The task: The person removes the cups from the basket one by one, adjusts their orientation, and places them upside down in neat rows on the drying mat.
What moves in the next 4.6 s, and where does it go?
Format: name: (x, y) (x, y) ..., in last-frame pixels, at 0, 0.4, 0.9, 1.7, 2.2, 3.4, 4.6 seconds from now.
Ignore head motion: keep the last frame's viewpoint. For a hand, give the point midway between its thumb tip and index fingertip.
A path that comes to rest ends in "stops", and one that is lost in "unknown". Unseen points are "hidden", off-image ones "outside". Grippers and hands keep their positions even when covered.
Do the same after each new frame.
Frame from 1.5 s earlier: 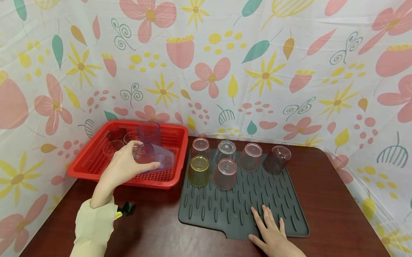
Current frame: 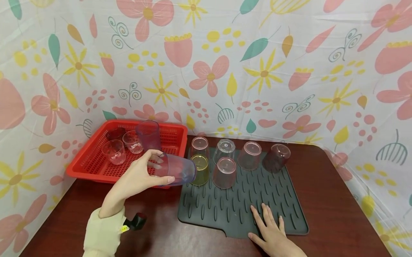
short translucent blue cup: (175, 170) (180, 174) (186, 178) (194, 183) (201, 187) (220, 195) (246, 199)
left hand: (173, 167) (178, 171) (183, 175) (190, 179) (196, 183) (215, 189) (182, 175)

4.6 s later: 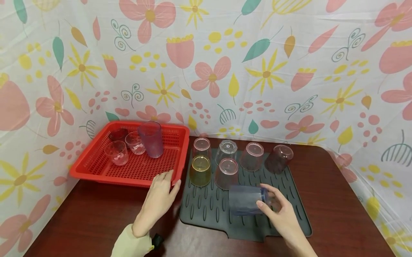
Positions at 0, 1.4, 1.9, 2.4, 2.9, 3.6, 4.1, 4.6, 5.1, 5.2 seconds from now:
short translucent blue cup: (248, 200) (257, 189) (257, 184) (254, 180) stops
right hand: (265, 192) (266, 179) (265, 174) (262, 170) (261, 168) (270, 178) (272, 193) (269, 211) (266, 223) (266, 223)

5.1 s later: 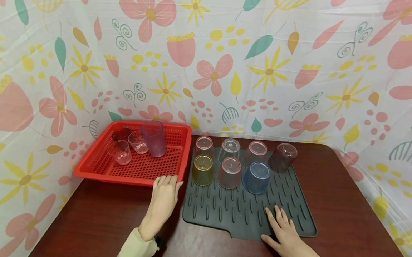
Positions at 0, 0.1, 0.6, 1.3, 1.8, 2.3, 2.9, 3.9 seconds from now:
left hand: (187, 181) (187, 181) (187, 181) (187, 180) (178, 168) (167, 151) (157, 127) (161, 125)

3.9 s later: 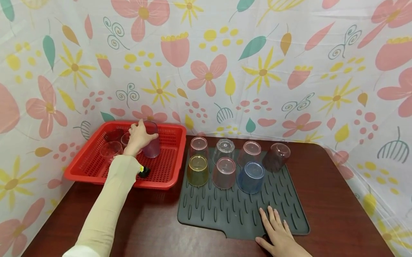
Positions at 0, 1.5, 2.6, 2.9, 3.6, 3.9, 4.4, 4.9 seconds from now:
tall textured blue tumbler: (149, 139) (150, 140) (152, 140) (153, 141) (154, 142) (155, 143) (154, 146) (155, 147)
left hand: (155, 126) (152, 130) (152, 131) (153, 132) (152, 133) (152, 134) (150, 136) (146, 138)

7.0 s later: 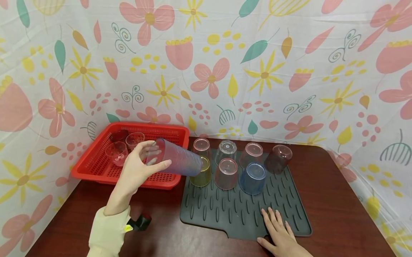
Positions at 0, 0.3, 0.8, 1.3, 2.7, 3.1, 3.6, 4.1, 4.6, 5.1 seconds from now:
tall textured blue tumbler: (178, 158) (181, 161) (187, 165) (191, 169) (206, 177) (215, 181) (220, 185) (225, 190) (248, 191) (263, 202)
left hand: (168, 151) (170, 153) (173, 158) (175, 161) (190, 169) (198, 172) (204, 175) (209, 181) (192, 179) (184, 180)

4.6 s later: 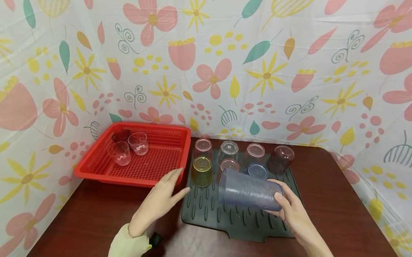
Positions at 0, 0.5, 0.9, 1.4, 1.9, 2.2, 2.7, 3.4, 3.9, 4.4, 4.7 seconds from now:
tall textured blue tumbler: (250, 191) (265, 203) (275, 205) (289, 205) (297, 198) (298, 192) (296, 182) (290, 178) stops
left hand: (194, 179) (186, 180) stops
right hand: (276, 187) (290, 192) (302, 193) (310, 194) (312, 185) (311, 179) (308, 169) (301, 164) (299, 162) (303, 164) (308, 166)

